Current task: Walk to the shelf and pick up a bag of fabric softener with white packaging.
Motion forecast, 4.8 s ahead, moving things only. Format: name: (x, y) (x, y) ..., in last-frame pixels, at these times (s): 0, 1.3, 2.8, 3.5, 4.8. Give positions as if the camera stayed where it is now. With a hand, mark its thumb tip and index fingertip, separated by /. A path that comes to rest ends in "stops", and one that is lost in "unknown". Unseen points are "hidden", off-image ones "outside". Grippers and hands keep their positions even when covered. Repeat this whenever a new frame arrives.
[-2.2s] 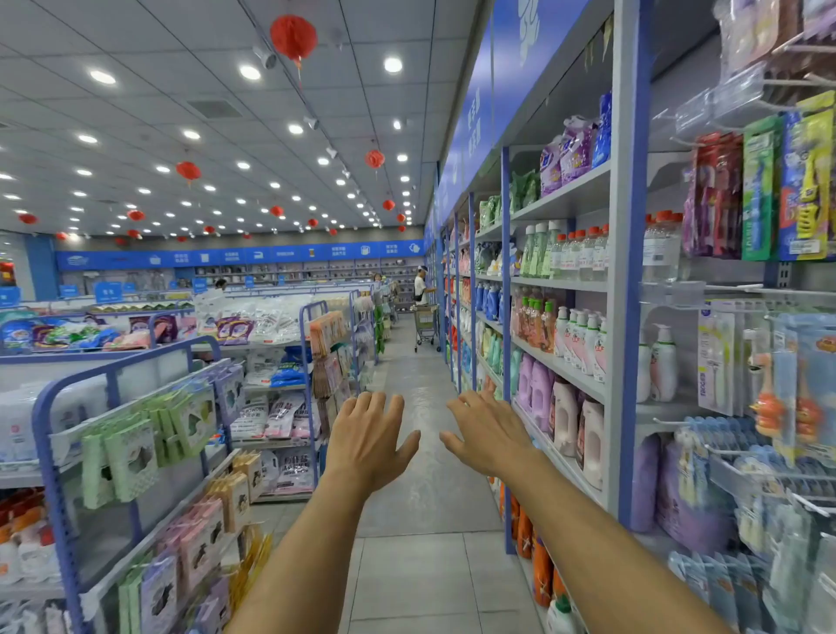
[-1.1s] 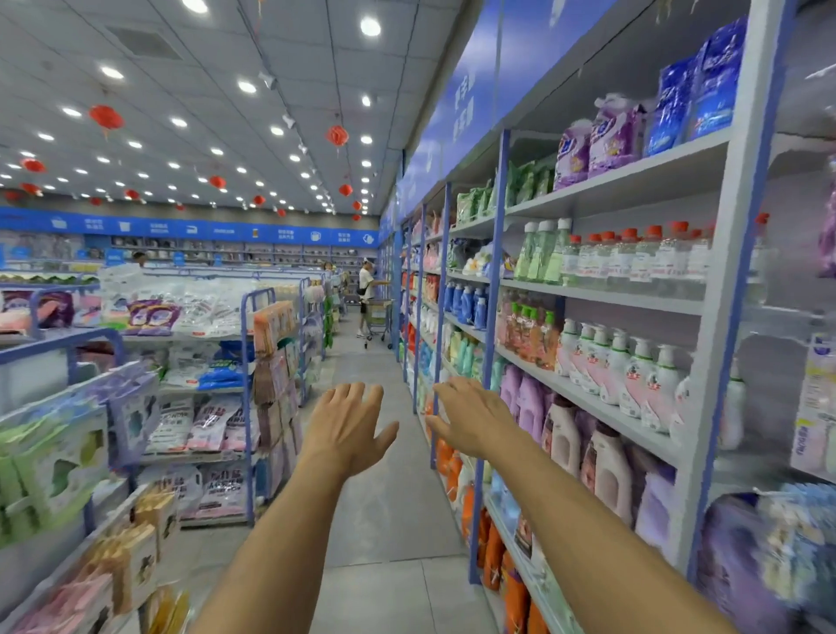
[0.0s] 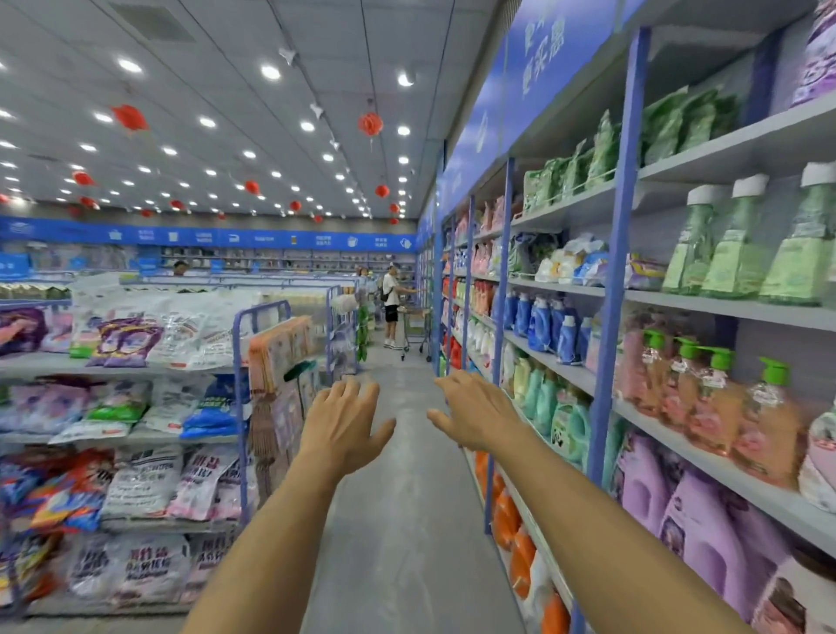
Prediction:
left hand: (393, 416)/(371, 391) (386, 320)/(377, 314) (447, 291)/(446, 287) (510, 275)/(517, 268) (559, 256)/(564, 256)
right hand: (429, 409)/(439, 376) (396, 320)/(403, 312) (453, 289)/(460, 284) (512, 269)/(524, 261) (557, 251)/(568, 244)

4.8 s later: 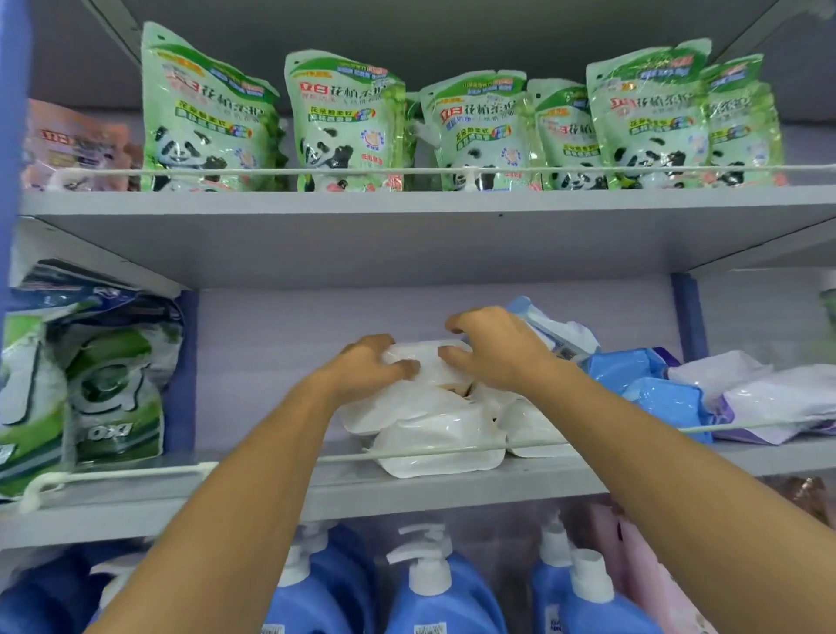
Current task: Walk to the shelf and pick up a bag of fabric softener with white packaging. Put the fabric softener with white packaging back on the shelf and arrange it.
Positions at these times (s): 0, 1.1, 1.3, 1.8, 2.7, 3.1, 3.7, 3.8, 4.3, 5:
white Comfort fabric softener pouch: (425, 365) (392, 368) (371, 376) (297, 402) (270, 426) (260, 412) (283, 419) (281, 434) (283, 415) (238, 366)
left hand: (416, 363)/(400, 361) (375, 366)/(365, 376) (350, 368)/(346, 374) (270, 379)/(275, 386) (272, 395)/(258, 413) (254, 372)/(232, 396) (269, 389)/(275, 393) (262, 410)/(269, 410) (266, 382)/(275, 345) (225, 370)/(220, 343)
right hand: (441, 347)/(450, 326) (410, 360)/(420, 339) (382, 371)/(405, 363) (306, 397)/(339, 406) (282, 431)/(325, 444) (281, 402)/(332, 422) (289, 408)/(328, 424) (289, 418)/(326, 429) (291, 395)/(303, 398) (257, 352)/(268, 324)

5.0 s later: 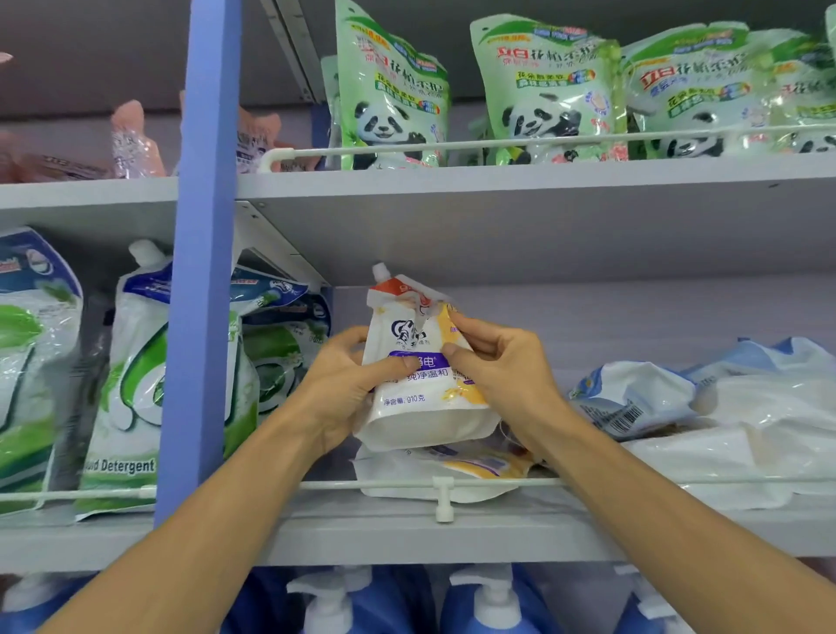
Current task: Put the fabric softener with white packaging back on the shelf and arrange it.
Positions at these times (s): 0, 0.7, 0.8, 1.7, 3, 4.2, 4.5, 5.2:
white Comfort fabric softener pouch: (421, 366) (365, 359) (361, 369) (442, 374) (363, 373) (364, 375) (364, 375) (362, 366)
left hand: (417, 371)/(397, 341) (351, 400)/(328, 342) (348, 411)/(325, 354) (420, 419)/(409, 364) (349, 398)/(338, 373) (364, 386)/(348, 371) (372, 388)/(344, 375) (426, 426)/(394, 409)
right hand: (446, 351)/(450, 320) (369, 387)/(385, 380) (362, 404)/(379, 391) (442, 425)/(449, 405) (374, 414)/(381, 384) (383, 413)/(393, 393) (391, 403)/(404, 400) (438, 444)/(461, 419)

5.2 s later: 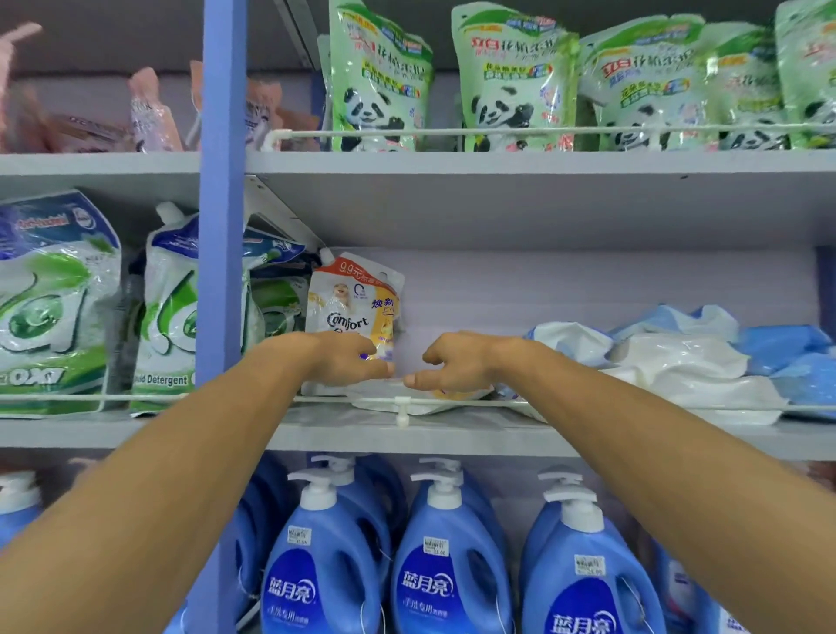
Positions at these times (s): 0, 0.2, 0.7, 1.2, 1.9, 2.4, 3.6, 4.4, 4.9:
white Comfort fabric softener pouch: (415, 396) (400, 398) (413, 391) (425, 366) (441, 357) (429, 355) (417, 314) (421, 326) (417, 336)
left hand: (396, 363)/(374, 352) (406, 379)/(382, 369) (404, 378)/(391, 388) (407, 355)/(395, 365) (414, 339)/(407, 355) (404, 335)/(383, 360) (387, 290)/(397, 311) (399, 313)/(399, 313) (403, 311)/(388, 282)
right hand: (403, 376)/(428, 361) (400, 383)/(447, 394) (428, 375)/(448, 382) (441, 338)/(472, 353) (479, 325)/(500, 368) (455, 337)/(454, 372) (434, 312)/(423, 299) (441, 299)/(444, 303) (440, 319)/(439, 327)

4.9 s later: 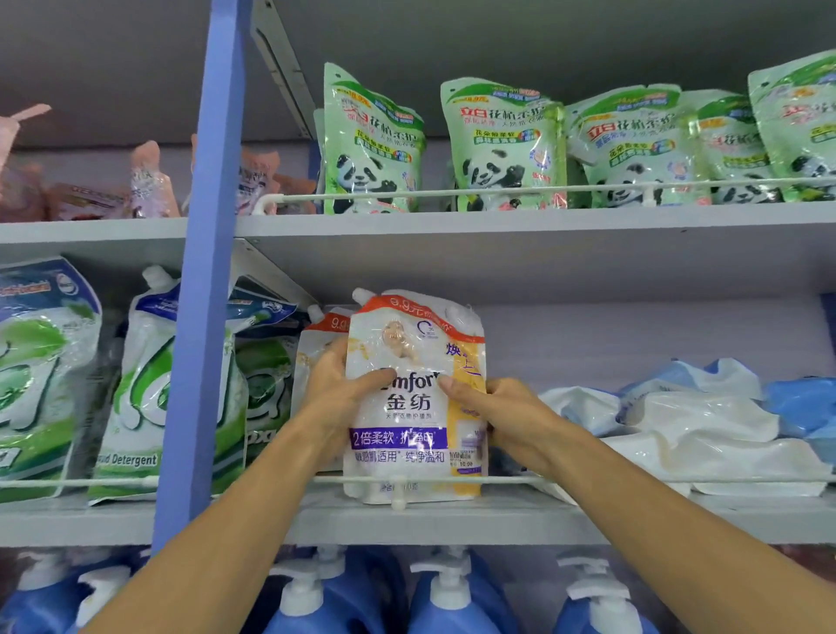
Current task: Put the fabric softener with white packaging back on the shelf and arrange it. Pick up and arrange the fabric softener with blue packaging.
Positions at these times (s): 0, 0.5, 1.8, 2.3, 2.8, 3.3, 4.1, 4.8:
white Comfort fabric softener pouch: (415, 399) (377, 385) (363, 386) (363, 385) (367, 384) (372, 383) stops
blue Comfort fabric softener pouch: (579, 410) (579, 410) (579, 410) (579, 410) (579, 410) (579, 410) (579, 410) (548, 426)
left hand: (399, 374)/(382, 343) (353, 334)/(343, 325) (354, 415)/(339, 400) (356, 415)/(333, 401) (359, 420)/(351, 411) (369, 414)/(357, 410) (553, 382)/(514, 384) (507, 416)/(509, 426)
right hand: (439, 383)/(438, 390) (402, 374)/(406, 368) (369, 426)/(374, 410) (368, 425)/(372, 413) (374, 424)/(380, 411) (398, 410)/(409, 414) (560, 390)/(566, 398) (549, 384)/(586, 406)

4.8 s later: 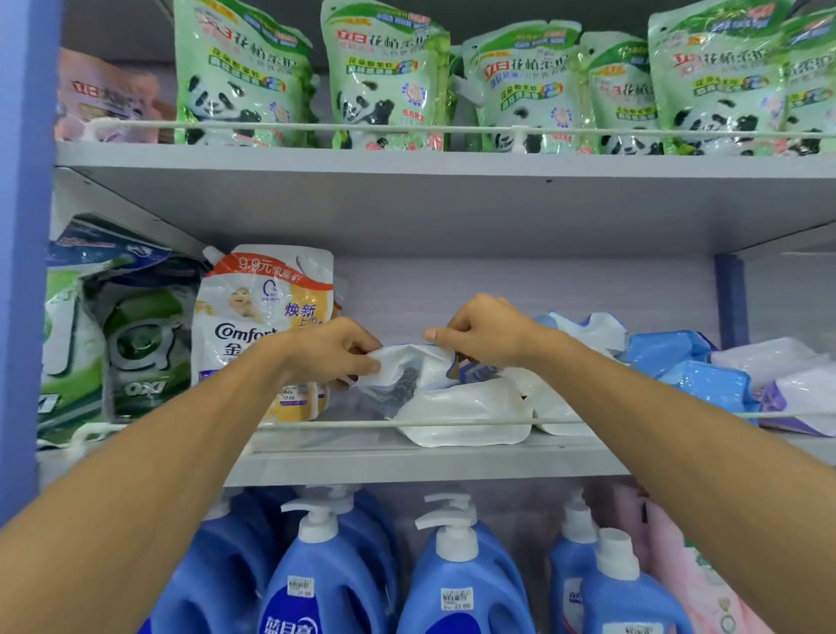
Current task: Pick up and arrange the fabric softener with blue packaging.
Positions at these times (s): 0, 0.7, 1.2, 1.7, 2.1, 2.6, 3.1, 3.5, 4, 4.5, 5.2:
blue Comfort fabric softener pouch: (415, 374) (401, 375) (379, 379) (385, 381) (387, 384) (384, 380) (404, 344) (397, 333) (350, 312) (296, 338) (260, 336)
left hand: (382, 365)/(387, 375) (393, 361)/(371, 381) (368, 326)/(355, 362) (384, 341)/(379, 382) (386, 352)/(372, 375) (385, 354)/(367, 366) (409, 344)/(404, 295) (405, 327)/(387, 334) (346, 318)/(347, 301) (280, 315)/(276, 307) (247, 355)/(253, 341)
right hand: (424, 334)/(463, 355) (419, 360)/(466, 366) (389, 338)/(442, 369) (384, 338)/(428, 366) (389, 340)/(422, 362) (385, 339)/(409, 365) (397, 317)/(405, 345) (404, 323)/(404, 314) (361, 325)/(377, 332) (301, 358)/(317, 343) (271, 352)/(283, 342)

